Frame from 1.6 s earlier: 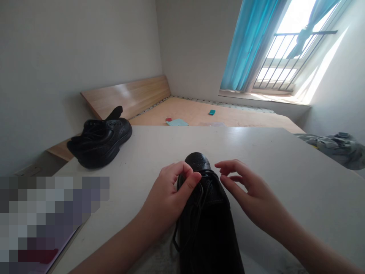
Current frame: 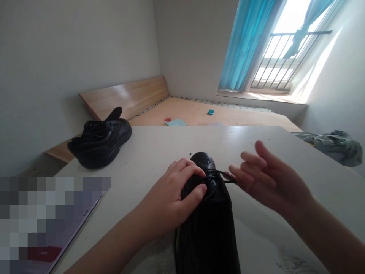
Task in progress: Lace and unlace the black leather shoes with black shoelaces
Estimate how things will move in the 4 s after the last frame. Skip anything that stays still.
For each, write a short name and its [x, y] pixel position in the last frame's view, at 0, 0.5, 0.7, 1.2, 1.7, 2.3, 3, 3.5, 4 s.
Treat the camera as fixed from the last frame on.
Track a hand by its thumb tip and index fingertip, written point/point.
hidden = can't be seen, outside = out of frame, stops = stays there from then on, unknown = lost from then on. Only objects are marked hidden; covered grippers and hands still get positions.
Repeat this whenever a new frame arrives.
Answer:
black leather shoe: [207, 215] [207, 215] [206, 216] [207, 215] [209, 210] [207, 211] [209, 211] [211, 207] [211, 207]
black shoelace: [221, 176] [235, 174] [237, 162] [244, 156] [215, 186] [197, 218] [239, 168] [209, 164] [231, 152]
left hand: [202, 185]/[207, 180] [205, 188]/[205, 184] [205, 188]/[205, 183] [204, 189]/[204, 183] [202, 197]/[215, 167] [179, 175]/[181, 209] [205, 189]/[206, 176] [177, 154]/[182, 172] [178, 167]/[173, 173]
right hand: [255, 140]/[262, 170] [251, 167]/[259, 185] [266, 153]/[272, 165] [274, 146]/[267, 145] [248, 235]/[253, 242] [217, 169]/[212, 175] [283, 149]/[294, 168] [232, 166]/[228, 173] [265, 141]/[261, 155]

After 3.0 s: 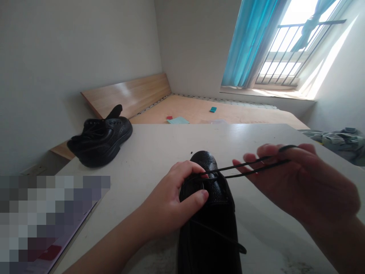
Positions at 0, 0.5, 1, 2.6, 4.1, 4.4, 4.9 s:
black leather shoe: [209, 214] [211, 214] [211, 214] [213, 224] [199, 222] [195, 222] [195, 223]
black shoelace: [242, 169] [210, 165] [234, 152] [233, 173] [236, 183] stops
left hand: [205, 190]/[207, 176] [174, 155]/[179, 174] [177, 167]/[172, 173] [190, 202]/[201, 194] [175, 200]/[196, 195] [170, 199]/[188, 204] [170, 200]/[182, 206]
right hand: [292, 149]/[305, 171] [234, 166]/[230, 173] [271, 140]/[266, 155] [222, 164]/[231, 179] unknown

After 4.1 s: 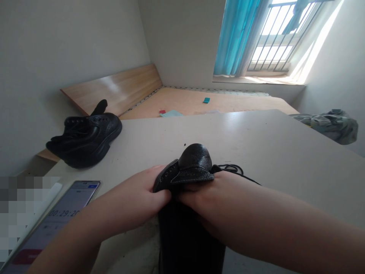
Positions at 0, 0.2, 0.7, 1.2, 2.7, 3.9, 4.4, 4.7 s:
black leather shoe: [191, 212] [187, 212] [188, 212] [187, 212] [184, 214] [184, 217] stops
left hand: [168, 192]/[189, 185] [162, 192]/[181, 195] [163, 193]/[175, 198] [164, 193]/[174, 197] [166, 192]/[175, 196] [166, 191]/[174, 197] [166, 191]/[178, 193] [166, 192]/[179, 192]

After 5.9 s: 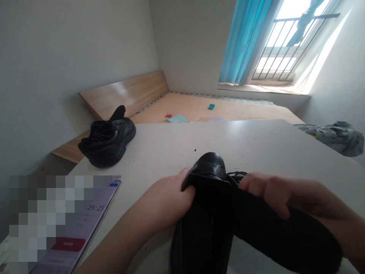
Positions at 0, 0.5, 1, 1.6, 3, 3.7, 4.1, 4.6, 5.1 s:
black leather shoe: [202, 216] [203, 217] [215, 221] [208, 218] [211, 228] [214, 230] [219, 235] [220, 239] [216, 246]
black shoelace: [236, 177] [236, 177] [236, 177] [236, 177] [236, 177] [236, 177] [242, 180] [258, 184] [301, 156]
black insole: [279, 227] hidden hidden [219, 210] [223, 205] [222, 206] [225, 187] [253, 227] [249, 227]
left hand: [195, 183]/[200, 177] [195, 186]/[200, 169] [198, 200]/[212, 192] [198, 172]/[197, 195] [203, 178]/[212, 182] [203, 194]/[209, 179] [214, 195]/[210, 165] [227, 227]/[256, 200] [210, 198]/[231, 190]

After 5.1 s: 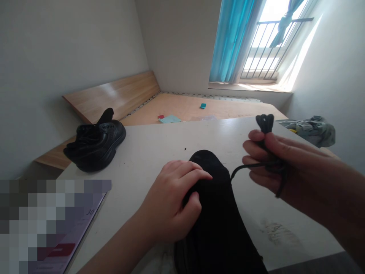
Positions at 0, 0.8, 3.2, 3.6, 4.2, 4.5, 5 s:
black leather shoe: [197, 232] [192, 229] hidden [199, 199] [172, 154] [131, 138] [122, 133]
black leather shoe: [95, 146] [95, 146] [100, 141] [101, 143] [99, 144] [96, 143] [66, 124]
black shoelace: [268, 148] [204, 221] [216, 207] [216, 207] [216, 207] hidden hidden
black insole: [225, 213] [211, 202] hidden [204, 166] [170, 132] [123, 121] [113, 117]
black insole: [104, 119] [104, 119] [99, 119] [101, 121] [96, 122] [95, 122] [59, 87]
left hand: [193, 192]/[212, 183] [196, 177]/[197, 163] [101, 154]/[89, 146] [90, 155]/[88, 148] [97, 155]/[96, 148] [100, 155]/[98, 146] [62, 136]/[53, 120]
right hand: [259, 134]/[251, 144] [212, 213]/[194, 207] unknown

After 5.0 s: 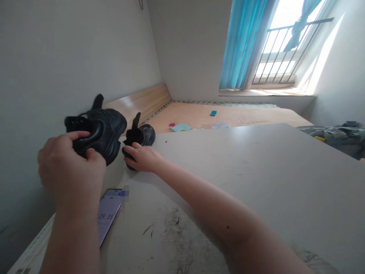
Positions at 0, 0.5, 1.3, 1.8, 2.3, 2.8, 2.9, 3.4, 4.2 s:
black leather shoe: [98, 135] [154, 129] [215, 178] [220, 201] [222, 201] [222, 201] [222, 201] [222, 201] [223, 204]
black insole: [96, 106] [160, 85] [211, 162] [214, 182] [216, 183] [216, 183] [216, 183] [216, 183] [218, 190]
black shoelace: hidden hidden [211, 177] [211, 177] [219, 198] [191, 180] [193, 183] [206, 177] [275, 122]
left hand: [95, 146]/[88, 132] [151, 145]/[144, 128] [237, 219]/[237, 226] [203, 182]/[211, 171] [206, 184]/[219, 172] [182, 170]/[187, 140] [173, 164]/[192, 145] [192, 177]/[200, 186] [206, 195]/[212, 183]
right hand: [124, 160]/[125, 152] [139, 182]/[137, 171] [228, 170]/[223, 157] [231, 183]/[221, 166] [241, 211]/[221, 163] [206, 205]/[207, 201] [207, 183]/[205, 191] [219, 160]/[215, 169] [281, 97]/[283, 122]

